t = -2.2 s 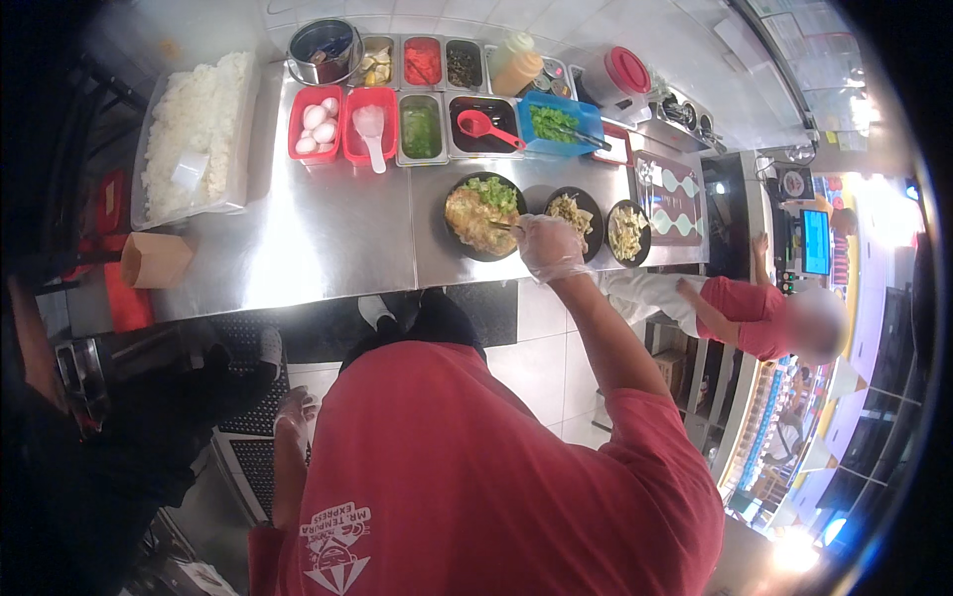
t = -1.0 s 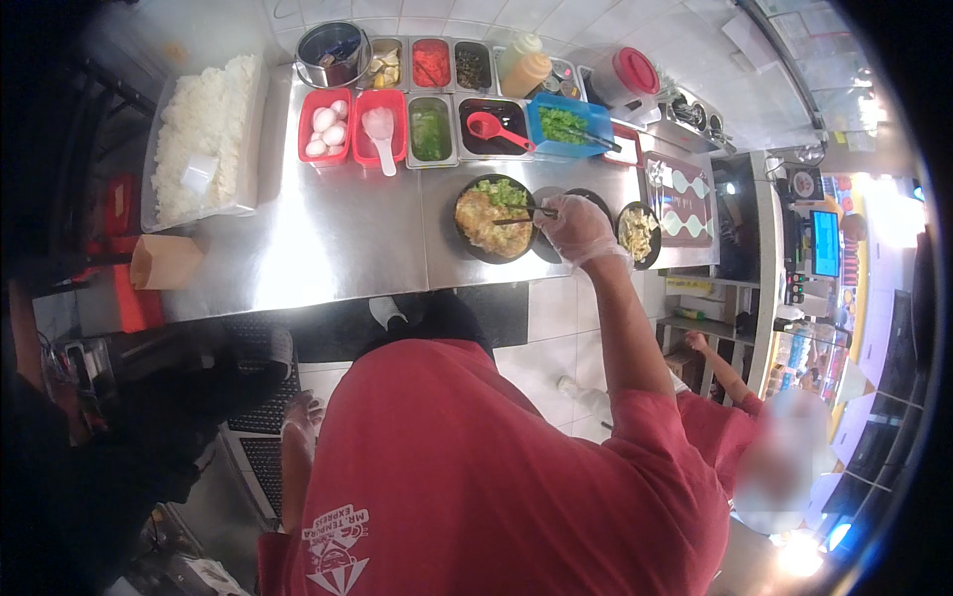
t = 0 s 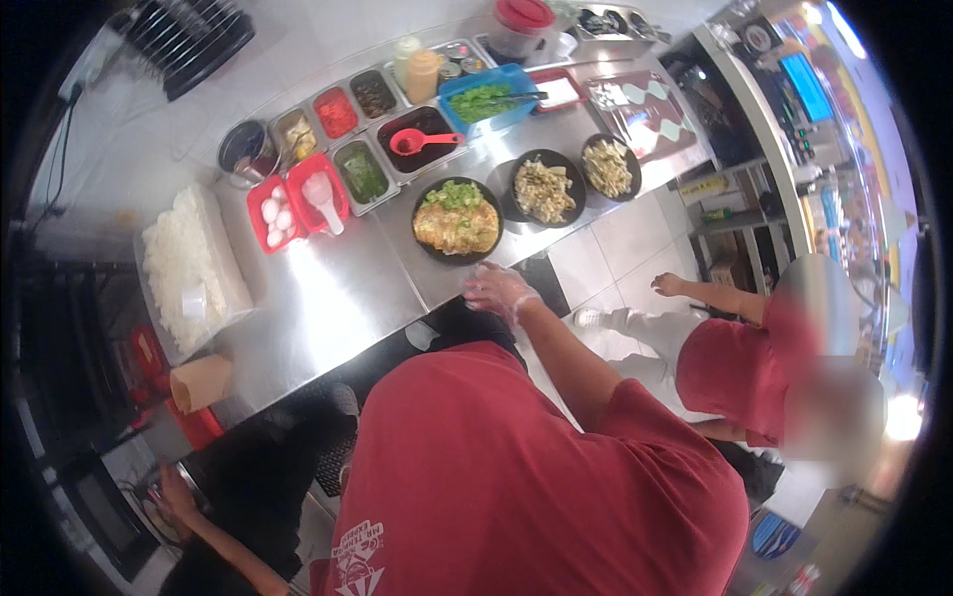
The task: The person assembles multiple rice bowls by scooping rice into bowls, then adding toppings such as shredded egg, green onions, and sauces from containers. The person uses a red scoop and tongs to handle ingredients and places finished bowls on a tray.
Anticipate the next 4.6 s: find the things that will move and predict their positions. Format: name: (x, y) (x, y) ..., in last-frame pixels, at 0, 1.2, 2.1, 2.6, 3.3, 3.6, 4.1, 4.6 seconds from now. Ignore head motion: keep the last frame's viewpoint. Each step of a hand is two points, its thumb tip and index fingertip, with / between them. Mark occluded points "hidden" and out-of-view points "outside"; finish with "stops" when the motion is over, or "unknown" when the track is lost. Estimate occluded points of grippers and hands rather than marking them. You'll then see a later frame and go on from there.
black bowl with egg topping and greens: (457, 221) (653, 110) (673, 115) stops
black plate of pale chopped food: (546, 189) (546, 189) (546, 189) (540, 173) (543, 163) stops
black plate of pale chopped food: (610, 167) (610, 167) (610, 167) (597, 147) (604, 145) stops
left hand: (191, 472)/(198, 460) (169, 361)/(154, 354) (473, 257)/(458, 261) (517, 220)/(503, 220) (440, 354)/(445, 353) (457, 436)/(463, 435) (402, 435)/(402, 435) (245, 426)/(236, 426)
right hand: (478, 269)/(466, 278) (651, 141)/(646, 140) (625, 203)/(613, 202) (610, 186)/(604, 188) (566, 242)/(566, 246) (517, 260)/(520, 261) (494, 286)/(497, 285) (547, 268)/(544, 263)

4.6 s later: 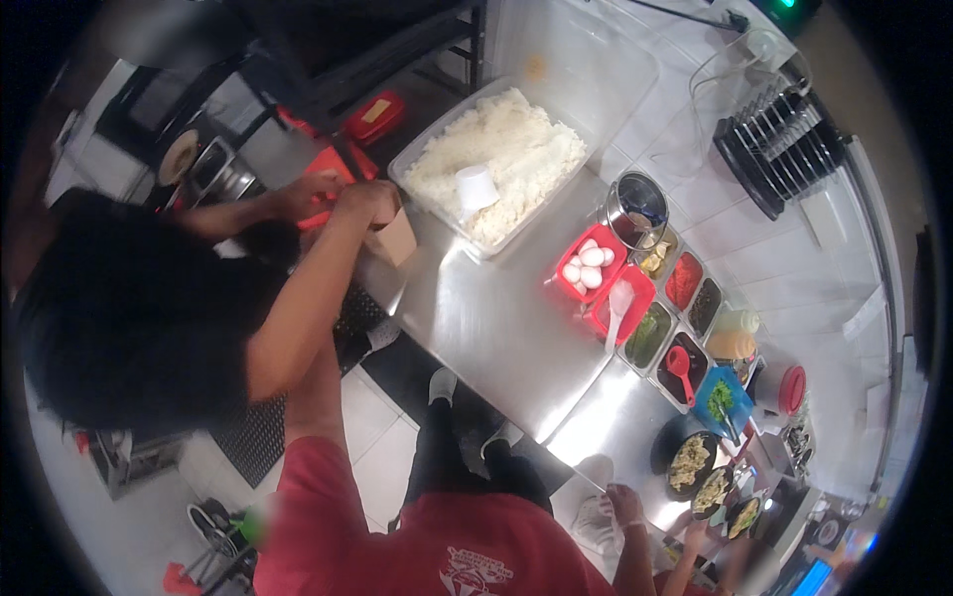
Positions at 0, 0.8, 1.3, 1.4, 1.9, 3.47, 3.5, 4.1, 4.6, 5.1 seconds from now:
red-orange cleaning cloth: (325, 182) (385, 304) (532, 281) (519, 301) (569, 354) (595, 393) (598, 412) (644, 504) (540, 442) (325, 300)
left hand: (359, 267)/(351, 253) (411, 322)/(400, 300) (560, 334)/(561, 295) (574, 343)/(581, 307) (607, 368)/(629, 350) (625, 413)/(625, 392) (625, 433)/(626, 412) (637, 520)/(635, 510) (535, 447)/(550, 440) (296, 320)/(298, 275)
right hand: (604, 494)/(603, 490) (566, 519)/(567, 515) (563, 562)/(562, 560) (559, 564)/(555, 564) (550, 580)/(541, 579) (550, 579)/(542, 577) (551, 580)/(543, 577) (496, 588)/(488, 584) (556, 565)/(549, 563) (588, 487)/(583, 485)

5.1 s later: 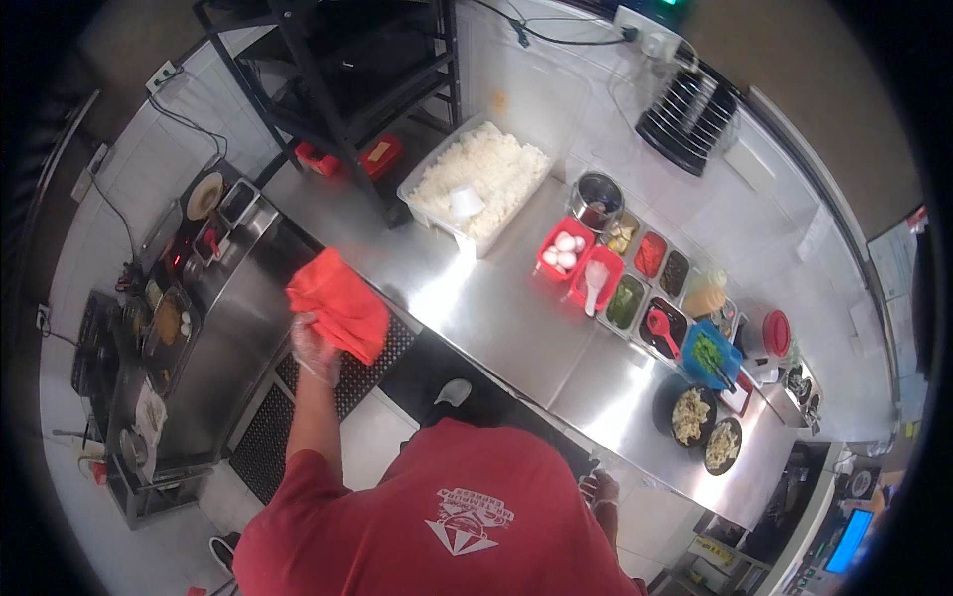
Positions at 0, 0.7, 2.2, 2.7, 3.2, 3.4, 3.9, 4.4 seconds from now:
red-orange cleaning cloth: (340, 305) (363, 221) hidden hidden (408, 345) (431, 488) (317, 589) (345, 594)
left hand: (317, 314)/(317, 280) (376, 252)/(373, 235) (441, 415)/(448, 408) (437, 363)/(443, 362) (437, 364)/(443, 365) (426, 498)/(438, 493) (300, 564)/(306, 574) (345, 585)/(360, 587)
right hand: (596, 471)/(592, 471) (525, 507)/(522, 508) (443, 555)/(445, 552) (400, 509)/(399, 509) (396, 504)/(398, 503) (397, 538)/(403, 518) (321, 593)/(337, 585) (320, 590)/(338, 592)

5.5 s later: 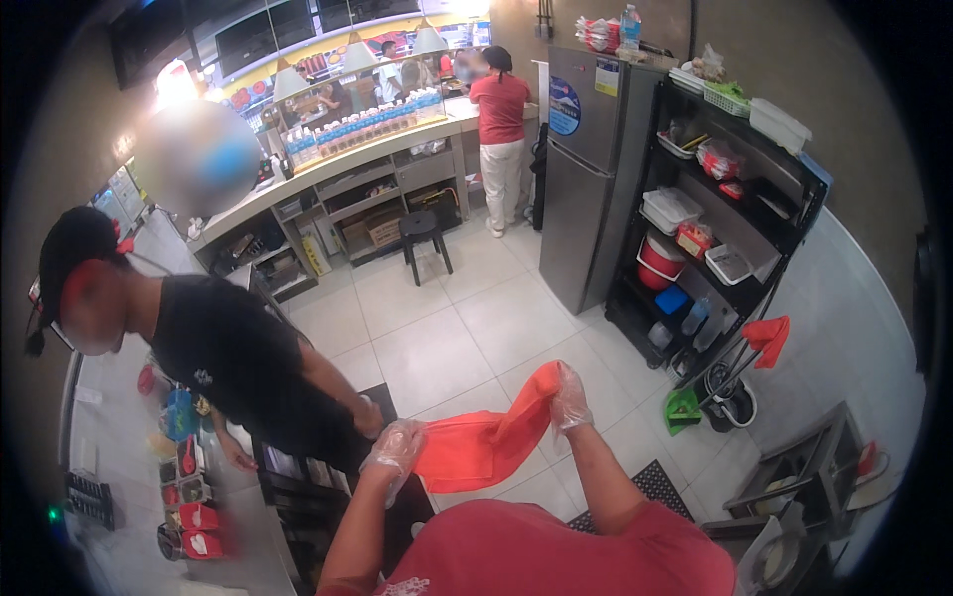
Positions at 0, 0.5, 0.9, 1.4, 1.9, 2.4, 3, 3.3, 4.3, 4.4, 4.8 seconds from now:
red-orange cleaning cloth: (484, 443) (481, 423) (465, 441) (432, 457) (459, 476) (459, 446) (436, 499) (448, 482) (446, 451) (437, 441) (405, 447)
left hand: (419, 436)/(422, 435) (477, 416)/(469, 418) (436, 419)/(428, 424) (323, 429)/(308, 433) (418, 451)/(417, 424) (459, 456)/(455, 440) (440, 483)/(429, 475) (432, 480)/(432, 472) (339, 478)/(336, 478) (320, 478)/(317, 477) (251, 488)/(257, 482)
right hand: (551, 368)/(543, 369) (479, 420)/(483, 404) (473, 423)/(478, 421) (516, 423)/(515, 423) (496, 441)/(497, 440) (458, 457)/(462, 451) (450, 469)/(456, 452) (441, 465)/(442, 455) (531, 373)/(531, 362) (540, 368)/(539, 360) (566, 352)/(569, 352)

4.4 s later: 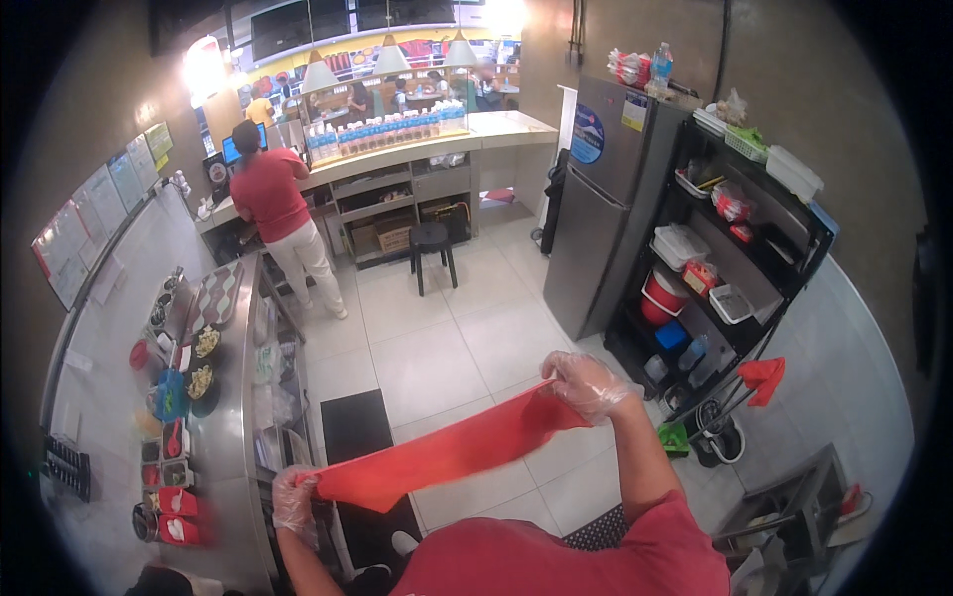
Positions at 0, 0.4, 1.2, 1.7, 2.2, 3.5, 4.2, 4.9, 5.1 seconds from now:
red-orange cleaning cloth: (447, 451) (419, 454) (413, 458) (435, 404) (432, 452) (401, 416) (409, 413) (448, 454) (410, 417)
left hand: (318, 478)/(315, 476) (250, 482)/(256, 476) (287, 418)/(296, 414) (429, 407)/(426, 398) (424, 433)/(424, 406) (336, 402)/(337, 405) (405, 414)/(404, 406) (430, 451)/(414, 440) (401, 403)/(403, 398)
right hand: (556, 387)/(554, 380) (580, 375)/(582, 375) (512, 374)/(508, 375) (428, 407)/(429, 400) (422, 428)/(423, 426) (440, 355)/(439, 361) (412, 417)/(411, 408) (448, 419)/(439, 411) (438, 378)/(435, 372)

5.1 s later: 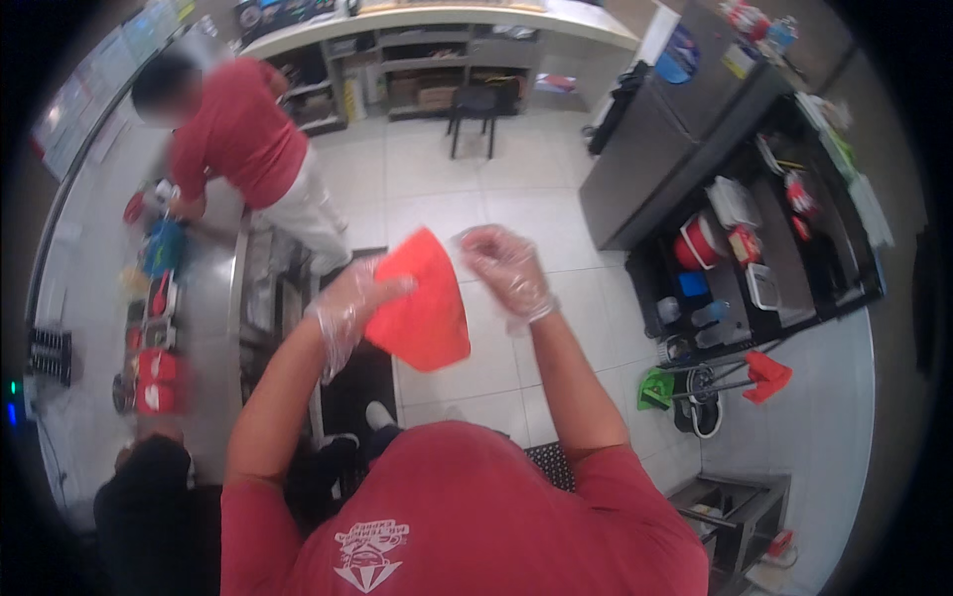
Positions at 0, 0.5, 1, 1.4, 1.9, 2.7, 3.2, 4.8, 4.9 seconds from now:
red-orange cleaning cloth: (421, 302) (288, 243) (247, 322) (190, 307) (190, 292) (181, 296) (178, 319) (171, 297) (170, 299)
left hand: (414, 284)/(416, 277) (264, 241)/(267, 223) (174, 359)/(183, 333) (154, 334)/(152, 330) (198, 298)/(200, 297) (188, 343)/(193, 355) (183, 358)/(184, 356) (168, 316)/(177, 325) (167, 315)/(176, 319)
right hand: (464, 260)/(461, 251) (430, 308)/(407, 330) (337, 262)/(321, 271) (223, 259)/(225, 266) (186, 282)/(192, 293) (169, 295)/(173, 308) (157, 302)/(160, 317) (161, 295)/(167, 308) (161, 297)/(166, 309)

